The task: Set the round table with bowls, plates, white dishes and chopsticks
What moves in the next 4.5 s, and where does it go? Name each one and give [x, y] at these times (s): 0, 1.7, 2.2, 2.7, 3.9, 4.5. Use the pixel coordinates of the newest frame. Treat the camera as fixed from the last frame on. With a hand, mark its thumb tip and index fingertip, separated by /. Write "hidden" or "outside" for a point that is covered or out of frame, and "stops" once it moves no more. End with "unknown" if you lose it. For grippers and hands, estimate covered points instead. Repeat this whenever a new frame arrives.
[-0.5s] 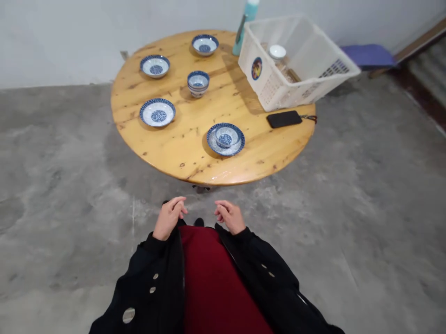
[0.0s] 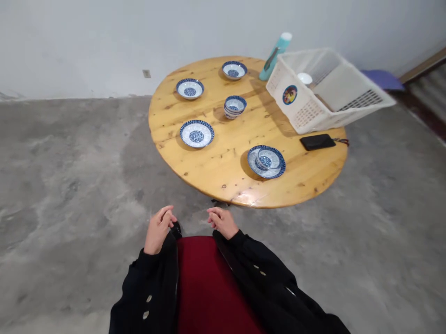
blue and white patterned bowl: [235, 105] [235, 104] [222, 112] [208, 120] [198, 133] [201, 136]
left hand: [172, 211]/[175, 209] [159, 127]/[161, 134] [173, 110]/[176, 116] [201, 109]/[201, 115] [189, 113]/[191, 119] [191, 118]/[195, 123]
right hand: [210, 214]/[206, 213] [239, 109]/[241, 111] unknown

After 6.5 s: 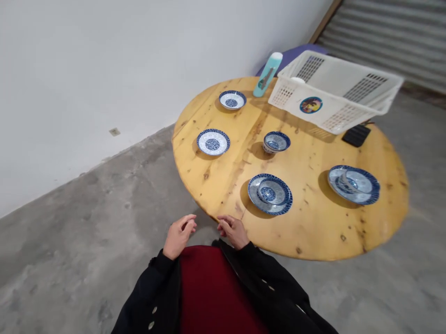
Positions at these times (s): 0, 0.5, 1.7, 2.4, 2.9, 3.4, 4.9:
blue and white patterned bowl: [277, 142] [277, 142] [277, 142] [279, 139] [282, 132] [254, 124] [214, 135]
left hand: [193, 221]/[197, 218] [149, 193]/[156, 194] [219, 114]/[220, 121] [264, 127]/[271, 125] [269, 126]/[278, 122] [239, 108]/[248, 112] [212, 128]/[212, 130]
right hand: [219, 220]/[217, 220] [174, 202]/[172, 201] [283, 145]/[285, 147] [284, 142]/[285, 147] [286, 139]/[287, 140] [250, 128]/[254, 129] [207, 138]/[208, 142]

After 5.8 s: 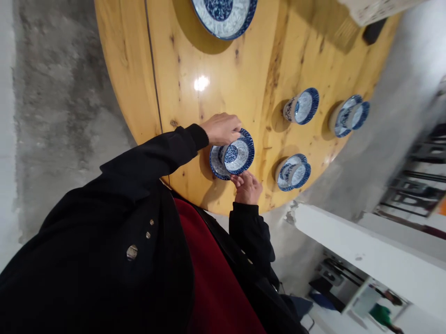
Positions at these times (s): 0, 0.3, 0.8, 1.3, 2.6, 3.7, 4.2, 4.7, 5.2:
blue and white patterned bowl: [302, 107] [302, 107] [302, 107] [302, 107] [302, 107] [302, 107] [285, 58] outside outside
left hand: [236, 135]/[234, 139] [222, 129]/[222, 132] [198, 151]/[198, 148] [186, 189]/[185, 180] [116, 138]/[123, 132] [149, 4]/[148, 32] [193, 11]/[192, 36] outside outside
right hand: [244, 169]/[244, 172] [233, 184]/[231, 182] [218, 193]/[214, 188] [209, 206]/[208, 201] [145, 166]/[144, 160] unknown

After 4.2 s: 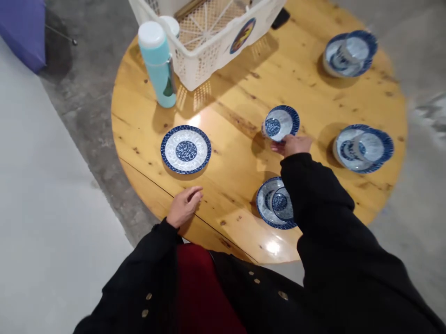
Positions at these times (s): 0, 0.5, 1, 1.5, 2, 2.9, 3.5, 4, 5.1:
blue and white patterned bowl: [250, 127] [197, 145] [186, 149] [185, 150] [184, 151] [180, 140] stops
left hand: [200, 193]/[204, 190] [181, 140]/[184, 147] [173, 144]/[177, 146] [171, 141]/[177, 144] [171, 143]/[178, 145] [146, 139]/[155, 139] [171, 211]/[178, 210] [244, 305]/[246, 300] [367, 274]/[358, 272]

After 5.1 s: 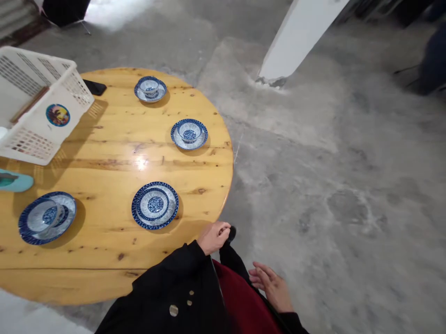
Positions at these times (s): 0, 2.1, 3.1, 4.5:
left hand: [229, 230]/[232, 230] [230, 69]/[231, 71] [177, 38]/[178, 40] [115, 45]/[116, 51]

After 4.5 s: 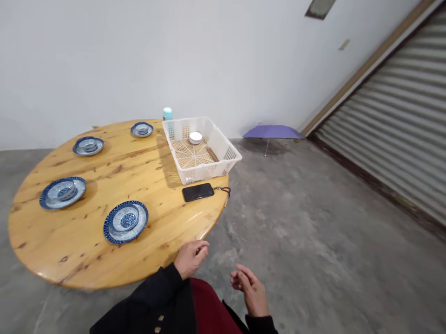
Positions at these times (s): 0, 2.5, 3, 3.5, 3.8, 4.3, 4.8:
stack of small white dishes: [195, 137] [190, 147] [193, 144] [198, 139] [190, 198] outside [102, 333]
right hand: [238, 269]/[236, 267] [194, 147]/[193, 148] unknown

